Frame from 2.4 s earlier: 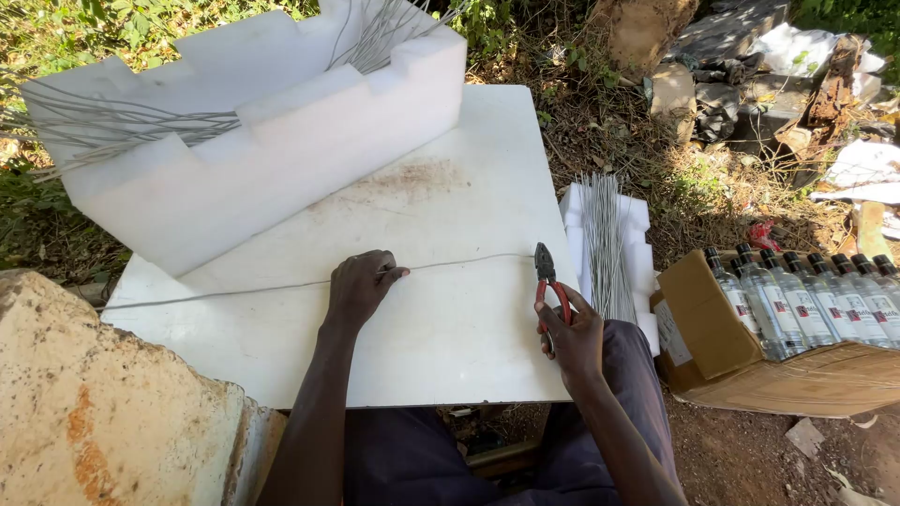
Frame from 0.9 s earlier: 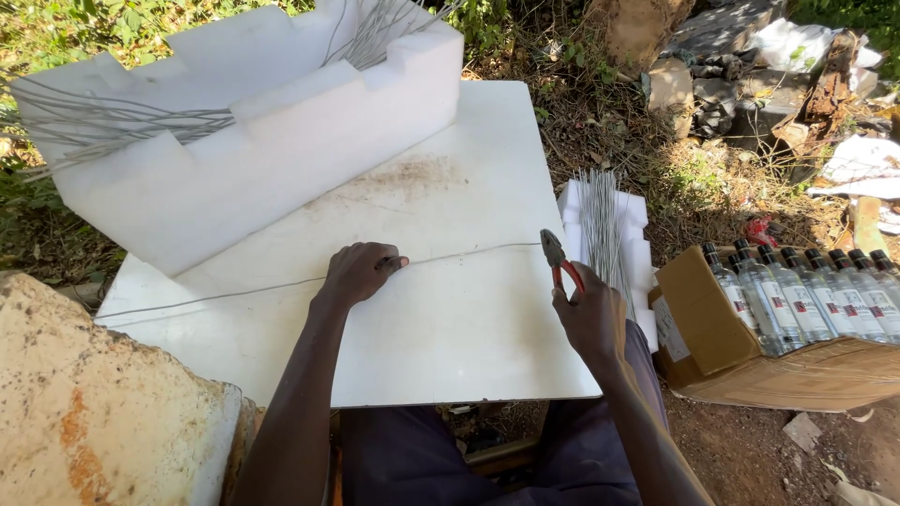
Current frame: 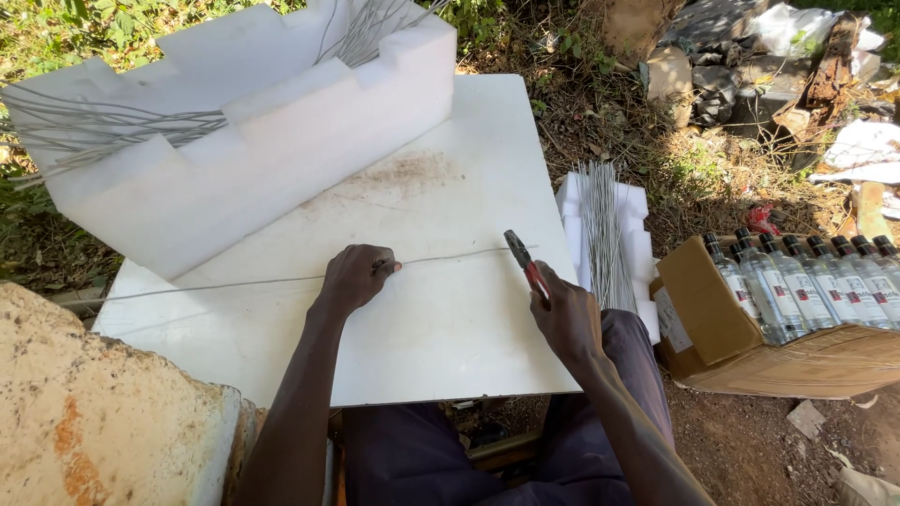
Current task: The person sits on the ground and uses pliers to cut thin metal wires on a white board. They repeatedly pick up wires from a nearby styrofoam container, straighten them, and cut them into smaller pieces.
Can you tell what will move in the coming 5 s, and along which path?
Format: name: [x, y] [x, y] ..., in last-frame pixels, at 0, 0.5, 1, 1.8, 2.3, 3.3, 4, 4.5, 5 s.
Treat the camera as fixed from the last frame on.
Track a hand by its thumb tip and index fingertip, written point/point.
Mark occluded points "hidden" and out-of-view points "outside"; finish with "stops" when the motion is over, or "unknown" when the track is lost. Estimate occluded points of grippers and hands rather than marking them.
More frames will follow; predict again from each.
red-handled pliers: [527, 264] [526, 251] [517, 264] [521, 275] [505, 284] [505, 253] [463, 252] [482, 267] [465, 253]
long thin metal wire: [321, 277] [319, 278] [317, 278] [319, 280] [348, 295] stops
left hand: [394, 266]/[387, 279] [394, 265]/[388, 279] [395, 266]/[385, 281] [387, 269]/[385, 279] [410, 270]/[410, 272] [393, 269]/[397, 268] stops
right hand: [537, 296]/[537, 264] [533, 288]/[535, 255] [521, 292]/[524, 262] [522, 309]/[533, 274] [510, 314]/[517, 281] [511, 286]/[517, 252] [477, 284]/[470, 250] [490, 293]/[487, 260] [476, 284]/[476, 250]

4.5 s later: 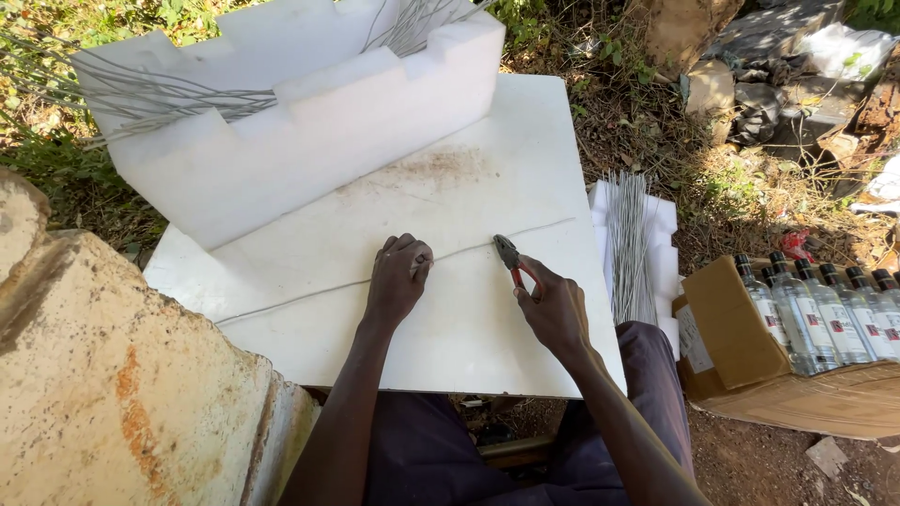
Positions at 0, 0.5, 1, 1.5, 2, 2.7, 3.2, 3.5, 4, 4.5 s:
red-handled pliers: [515, 266] [500, 250] [505, 270] [505, 271] [460, 266] [477, 271] [520, 287] [527, 286] [518, 258] [553, 276]
left hand: [428, 265]/[431, 263] [427, 262]/[430, 264] [405, 271]/[406, 265] [407, 265]/[408, 270] [407, 264]/[408, 268] [407, 265]/[406, 267] [431, 266]/[432, 265] stops
right hand: [521, 292]/[520, 259] [508, 282]/[511, 247] [509, 297]/[515, 267] [510, 300]/[515, 269] [471, 301]/[471, 264] [485, 300]/[486, 266] [519, 318]/[529, 289] [523, 315]/[538, 287] [528, 290]/[527, 260] [546, 300]/[560, 279]

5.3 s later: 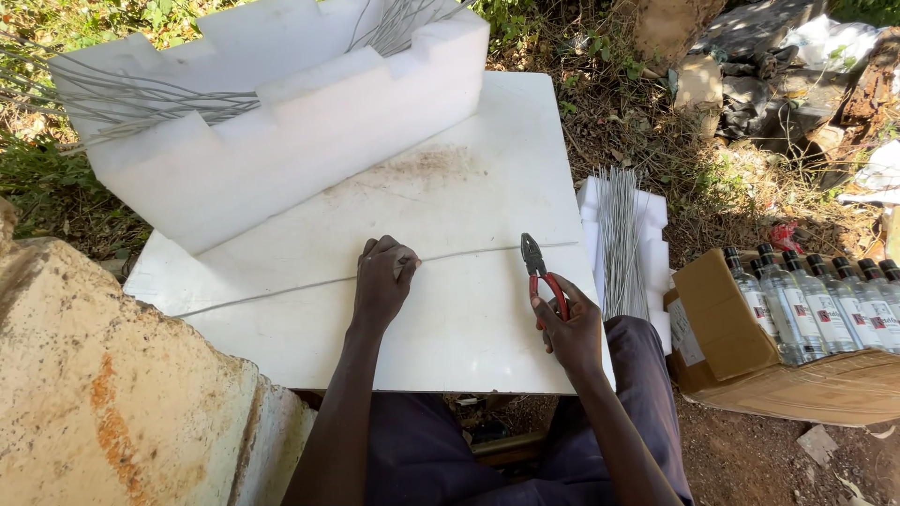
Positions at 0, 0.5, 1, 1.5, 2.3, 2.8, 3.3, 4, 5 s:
red-handled pliers: [539, 273] [539, 271] [558, 241] [539, 261] [593, 241] [564, 259] [524, 272] [509, 254] [481, 257]
left hand: [416, 263]/[414, 266] [417, 267]/[418, 269] [417, 265]/[419, 268] [422, 270]/[422, 273] [418, 277]/[419, 275] [419, 274]/[423, 271] [416, 262]/[418, 268] [418, 265]/[418, 270] [398, 276]/[399, 277]
right hand: [534, 301]/[548, 276] [534, 300]/[548, 275] [555, 271]/[572, 245] [544, 289]/[544, 260] [593, 270]/[606, 242] [566, 291]/[575, 260] [530, 303]/[537, 270] [518, 289]/[522, 254] [491, 293]/[491, 257]

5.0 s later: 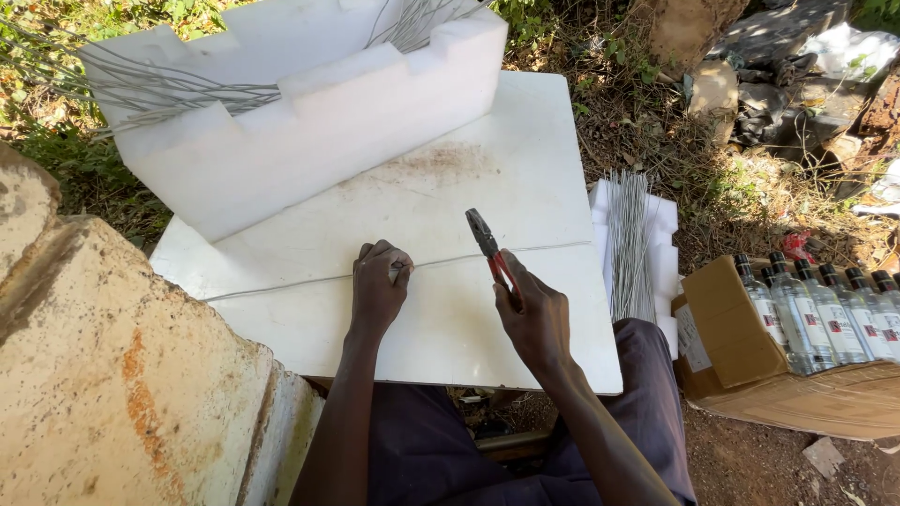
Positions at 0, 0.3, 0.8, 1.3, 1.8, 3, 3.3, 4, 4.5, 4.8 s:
red-handled pliers: [492, 253] [494, 274] [478, 265] [508, 279] [526, 296] [559, 283] [561, 283] [601, 205] [608, 232] [594, 251]
left hand: [408, 270]/[410, 271] [408, 270]/[414, 269] [384, 271]/[384, 270] [379, 269]/[378, 264] [390, 265]/[390, 264] stops
right hand: [501, 289]/[503, 253] [501, 305]/[502, 270] [484, 299]/[487, 262] [514, 314]/[522, 281] [530, 328]/[539, 296] [558, 310]/[570, 286] [558, 309]/[571, 286] [599, 236]/[613, 207] [608, 260]/[621, 232] [596, 277]/[604, 248]

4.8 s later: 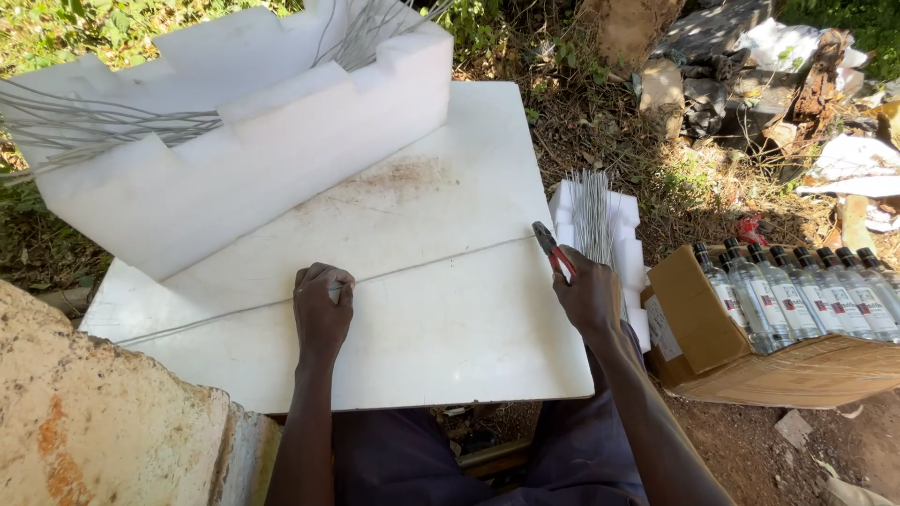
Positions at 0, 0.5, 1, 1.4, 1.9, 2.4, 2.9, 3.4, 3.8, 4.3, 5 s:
red-handled pliers: [553, 252] [579, 257] [571, 226] [568, 225] [549, 248] [547, 282] [538, 257] [531, 271] [526, 281] [527, 282] [532, 243]
left hand: [348, 286]/[351, 285] [351, 287]/[353, 288] [351, 287]/[352, 287] [352, 287]/[353, 288] [351, 286]/[353, 286] [341, 287]/[341, 288] [343, 287]/[342, 287] [345, 286]/[346, 284] [350, 276]/[347, 258] [341, 282]/[343, 281] [345, 279]/[345, 277]
right hand: [557, 277]/[562, 248] [577, 283]/[591, 259] [572, 258]/[583, 229] [571, 252]/[577, 223] [550, 273]/[558, 247] [542, 313]/[563, 287] [552, 268]/[545, 234] [523, 299]/[533, 259] [524, 314]/[529, 271] [525, 312]/[529, 270] [535, 267]/[533, 232]

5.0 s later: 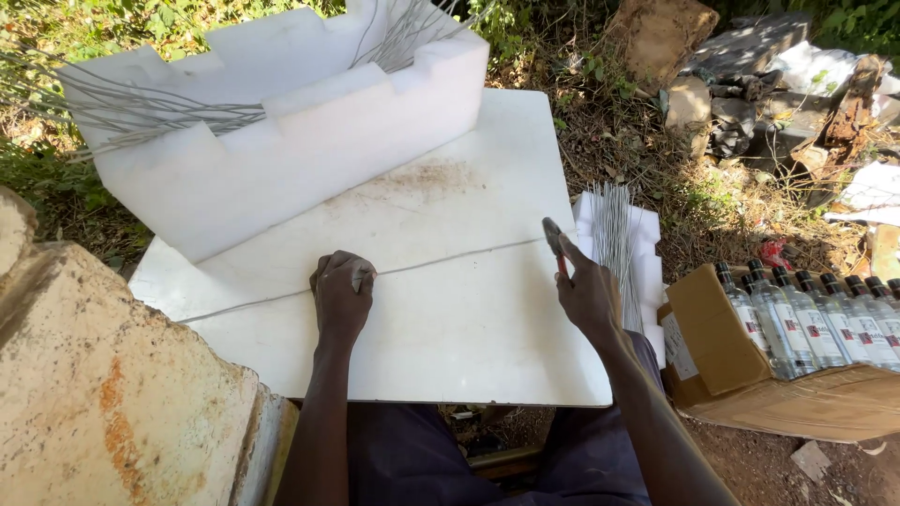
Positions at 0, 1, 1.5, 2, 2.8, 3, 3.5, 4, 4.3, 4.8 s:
red-handled pliers: [558, 250] [565, 279] [569, 270] [573, 249] [579, 270] [591, 281] [589, 280] [524, 300] [512, 292] [525, 284]
long thin metal wire: [364, 278] [361, 281] [361, 282] [363, 282] [361, 283] [362, 283] [364, 282] [372, 292] [371, 280] [532, 192]
left hand: [371, 274]/[372, 272] [374, 277]/[375, 274] [371, 281]/[375, 280] [371, 283]/[375, 283] [371, 283]/[376, 281] [371, 282]/[376, 280] [371, 282]/[377, 277] [367, 289]/[366, 284] [371, 285]/[369, 285] [537, 177]/[542, 181]
right hand: [560, 275]/[559, 240] [558, 300]/[568, 269] [564, 295]/[573, 262] [578, 273]/[573, 241] [574, 292]/[586, 262] [579, 298]/[597, 274] [580, 303]/[597, 277] [531, 326]/[530, 289] [516, 310]/[523, 287] [498, 322]/[481, 301]

